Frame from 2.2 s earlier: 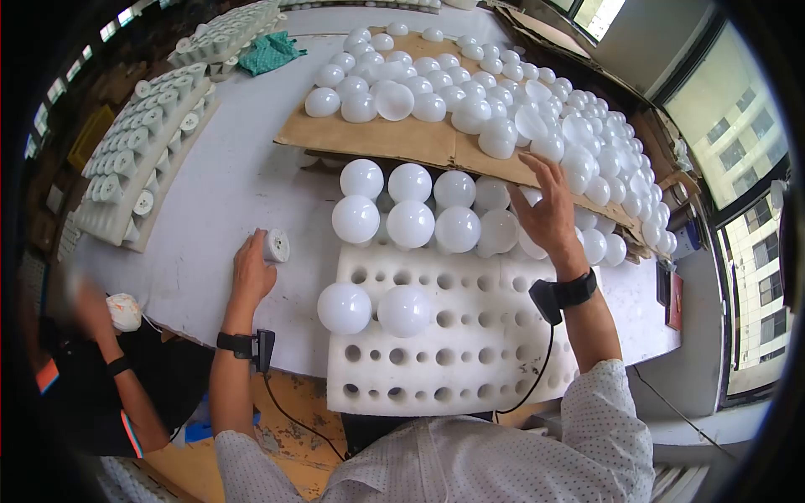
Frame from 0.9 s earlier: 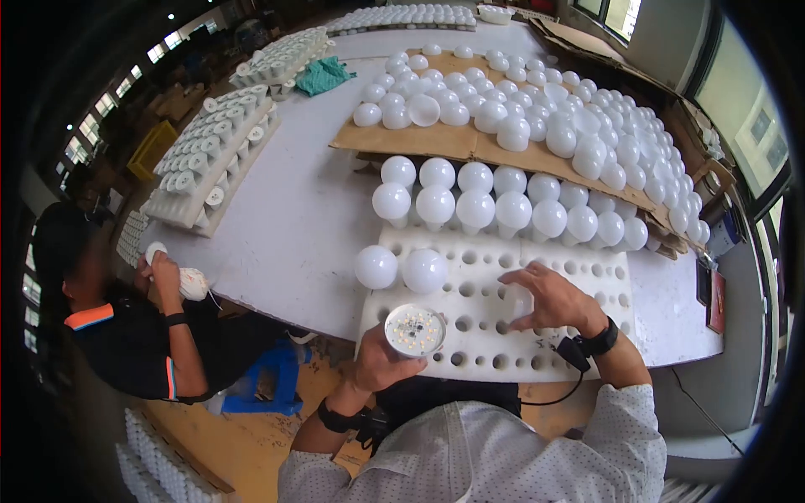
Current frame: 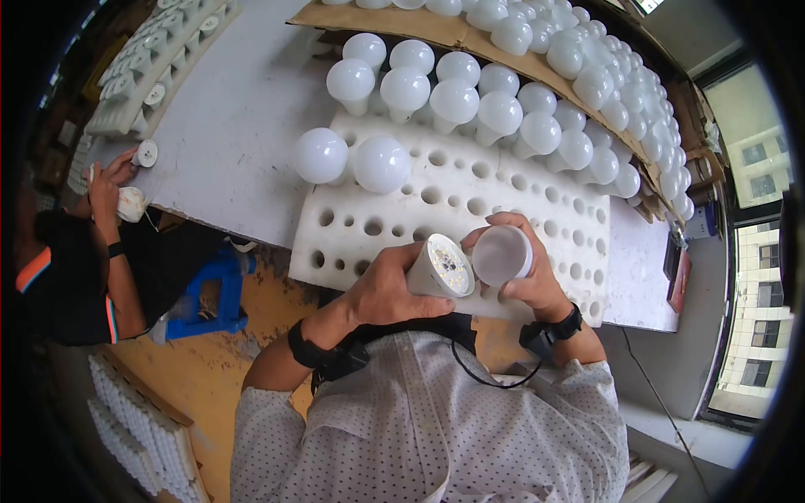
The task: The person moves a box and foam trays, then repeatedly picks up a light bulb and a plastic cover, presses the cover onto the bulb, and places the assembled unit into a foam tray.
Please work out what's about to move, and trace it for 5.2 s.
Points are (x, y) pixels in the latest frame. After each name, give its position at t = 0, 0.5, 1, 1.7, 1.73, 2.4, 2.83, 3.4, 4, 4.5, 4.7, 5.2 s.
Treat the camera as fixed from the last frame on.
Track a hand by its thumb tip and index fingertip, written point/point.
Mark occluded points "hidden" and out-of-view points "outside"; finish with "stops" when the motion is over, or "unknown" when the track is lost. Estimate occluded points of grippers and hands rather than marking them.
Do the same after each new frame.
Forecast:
white LED bulb body: (439, 268) (439, 272) (430, 291) (431, 298) (431, 294) hidden hidden hidden hidden hidden hidden hidden
white plastic dome cover: (502, 255) (497, 261) (467, 292) (465, 305) (466, 299) (443, 177) stops
white LED bulb body: (145, 155) (145, 155) (145, 155) (145, 155) (145, 155) (145, 155) (145, 155) (196, 98) (184, 141) (210, 279) (304, 309) (467, 303)
white plastic dome cover: hidden hidden hidden hidden hidden hidden hidden (606, 104) (563, 224) (558, 235) (565, 252) (520, 279)
left hand: (451, 308)/(454, 266) (451, 312)/(452, 273) (439, 328)/(436, 282) (447, 332)/(436, 283) (444, 326)/(431, 276) unknown
right hand: (503, 291)/(491, 219) (499, 297)/(481, 227) (454, 333)/(442, 255) (449, 323)/(444, 289) (452, 318)/(449, 280) unknown

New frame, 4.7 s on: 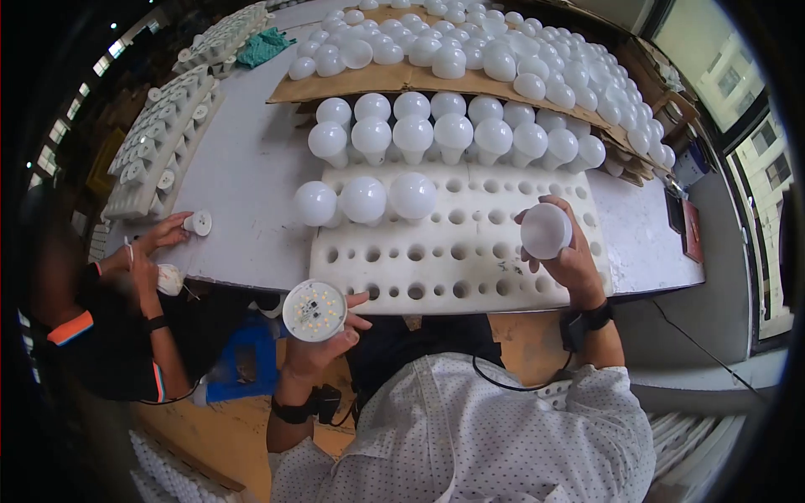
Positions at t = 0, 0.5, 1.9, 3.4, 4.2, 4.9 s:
white LED bulb body: (314, 313) (450, 287) (441, 299) hidden hidden hidden
white plastic dome cover: (546, 231) (509, 267) (469, 304) (462, 194) stops
white LED bulb body: (197, 224) (197, 224) (197, 224) (197, 224) (242, 161) (332, 267)
white plastic dome cover: hidden hidden hidden hidden (526, 82) (561, 212)
left hand: (352, 333)/(350, 303) (464, 323)/(462, 285) (462, 309)/(448, 300) (273, 230)/(270, 229) (249, 177)/(240, 185) (346, 312)/(347, 272)
right hand: (563, 254)/(539, 200) (529, 281)/(491, 236) (457, 323)/(444, 273) (463, 219)/(458, 162) (516, 85)/(534, 69) (573, 229)/(553, 177)

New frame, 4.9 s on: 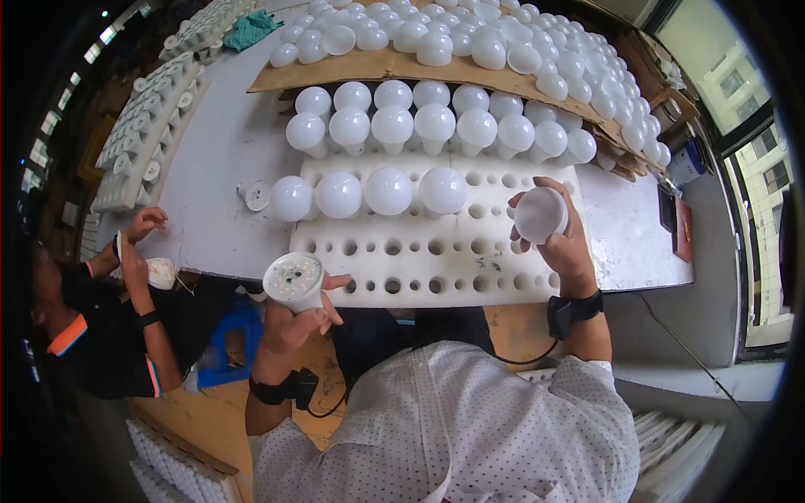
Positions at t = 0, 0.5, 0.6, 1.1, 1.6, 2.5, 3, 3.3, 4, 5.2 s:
white LED bulb body: (294, 282) (453, 285) (456, 283) (446, 288) (436, 308) (439, 294) hidden hidden hidden hidden
white plastic dome cover: (541, 215) (506, 264) (505, 263) (490, 273) (467, 305) (477, 286) (488, 191) stops
white LED bulb body: (257, 196) (257, 196) (257, 196) (257, 196) (257, 196) (257, 196) (257, 196) (257, 196) (200, 241) (443, 290)
white plastic dome cover: hidden hidden hidden hidden hidden hidden hidden hidden (563, 84) (488, 275)
left hand: (319, 312)/(321, 271) (465, 319)/(466, 288) (466, 317)/(467, 289) (455, 323)/(454, 287) (447, 335)/(437, 306) (448, 316)/(441, 288) (257, 238)/(241, 227) (222, 228)/(189, 212) (193, 263)/(191, 249) (456, 319)/(452, 292)
right hand: (550, 237)/(535, 177) (520, 287)/(492, 233) (518, 286)/(490, 234) (483, 313)/(473, 246) (456, 334)/(439, 276) (462, 308)/(469, 261) (490, 215)/(481, 163) (521, 149)/(527, 112) (553, 86)/(574, 74) (482, 315)/(472, 247)

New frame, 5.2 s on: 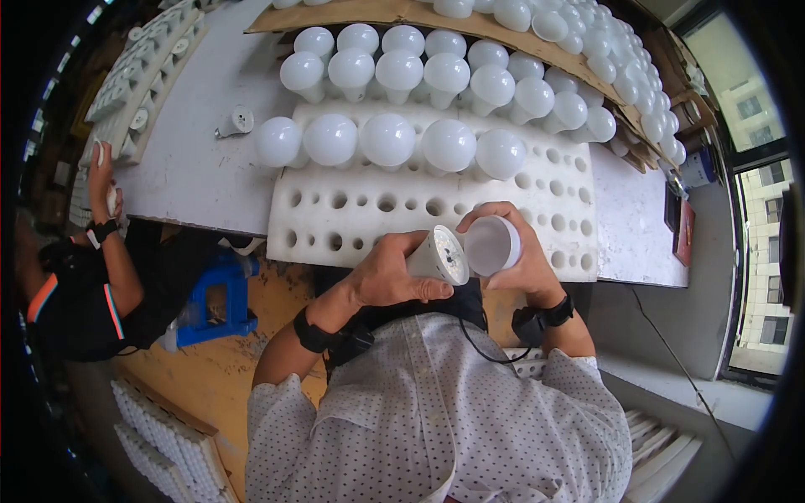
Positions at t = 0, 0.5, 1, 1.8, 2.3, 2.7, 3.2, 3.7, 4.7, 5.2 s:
white LED bulb body: (439, 257) (431, 271) (425, 276) (433, 265) (532, 171) hidden hidden hidden hidden hidden
white plastic dome cover: (492, 245) (470, 269) (459, 280) (470, 244) (556, 150) (547, 165) stops
white LED bulb body: (237, 122) (237, 122) (237, 122) (237, 122) (237, 122) (237, 122) (237, 122) (173, 94) (185, 164) (434, 253)
white plastic dome cover: hidden hidden hidden hidden hidden hidden (552, 36) (556, 50) (570, 200) (498, 234)
left hand: (453, 291)/(450, 259) (445, 307)/(440, 265) (440, 308)/(432, 268) (437, 232)/(450, 271) (362, 249)/(366, 231) (255, 201)/(261, 197) (207, 135)/(193, 139) (221, 113)/(210, 118) (228, 198)/(231, 177) (440, 298)/(443, 260)
right hand: (483, 290)/(478, 211) (454, 313)/(447, 235) (435, 305)/(428, 245) (456, 282)/(471, 208) (545, 170)/(562, 124) (576, 62)/(584, 40) (548, 41)/(554, 15) (556, 57)/(559, 33) (574, 228)/(570, 160) (502, 266)/(492, 189)

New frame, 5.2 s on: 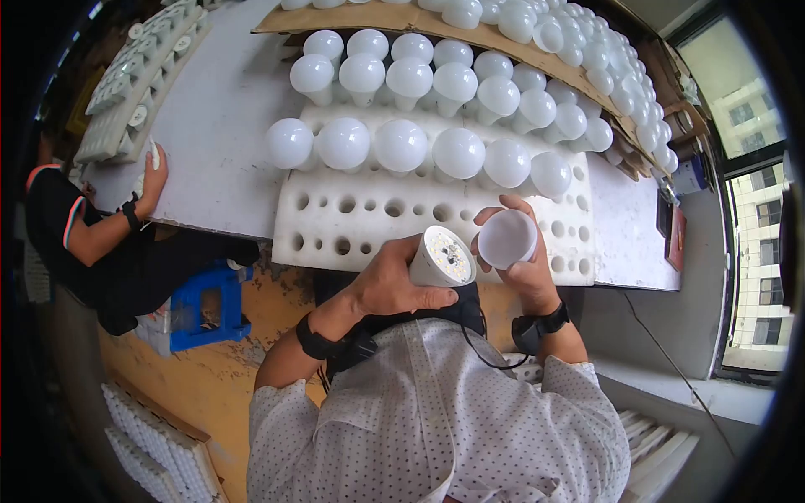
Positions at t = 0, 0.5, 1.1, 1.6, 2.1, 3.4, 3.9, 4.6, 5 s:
white LED bulb body: (441, 258) (438, 262) (429, 288) (427, 288) (432, 296) hidden hidden hidden hidden
white plastic dome cover: (507, 239) (494, 248) (465, 291) (458, 298) (458, 301) (584, 186) stops
white plastic dome cover: hidden hidden hidden hidden hidden (648, 138) (648, 138) (634, 123) (644, 183)
left hand: (453, 300)/(453, 263) (452, 300)/(453, 270) (438, 318)/(431, 291) (451, 312)/(435, 284) (448, 316)/(434, 293) (391, 264)/(388, 242) (378, 248)/(376, 238) (376, 244)/(374, 237) (378, 251)/(376, 242)
right hand: (513, 269)/(501, 196) (488, 282)/(483, 211) (451, 311)/(438, 256) (454, 314)/(434, 261) (441, 314)/(430, 288) (616, 163)/(630, 139) (643, 143)/(662, 142) (628, 128)/(645, 121) (648, 192)/(649, 176)

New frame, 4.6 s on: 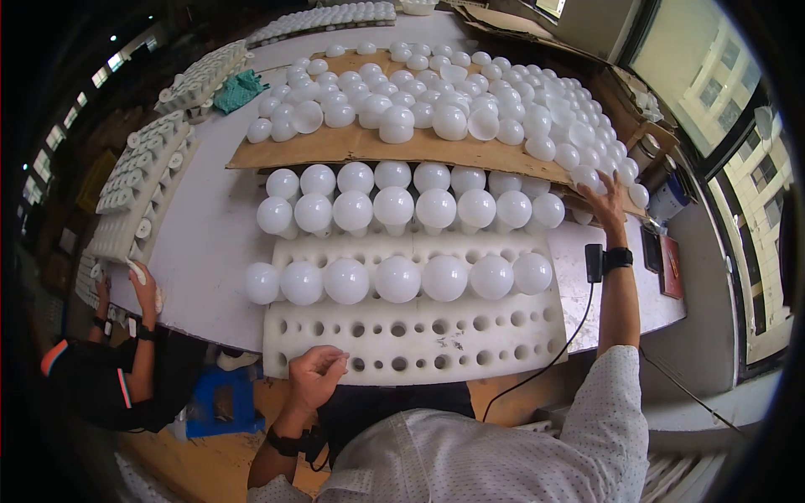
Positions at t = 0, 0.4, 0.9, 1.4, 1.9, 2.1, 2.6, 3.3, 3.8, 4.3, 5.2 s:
white plastic dome cover: (587, 180) (607, 241) (561, 295) (571, 300) (575, 301) (577, 302) (578, 300) (575, 302) (568, 302) stops
left hand: (342, 360)/(341, 354) (342, 366)/(341, 358) (275, 349)/(260, 336) (280, 352)/(272, 340) (279, 356)/(272, 344) (278, 355)/(272, 345) (280, 355)/(273, 345) (242, 498)/(208, 485) outside (262, 484)/(217, 470) (276, 344)/(275, 333)
right hand: (582, 188)/(600, 172) (612, 249)/(613, 230) (558, 305)/(574, 276) (563, 306)/(578, 279) (574, 303)/(583, 281) (578, 301)/(586, 284) (578, 298)/(588, 280) (570, 300)/(583, 280) (563, 303)/(578, 281) (566, 303)/(583, 281) (558, 306)/(580, 281)

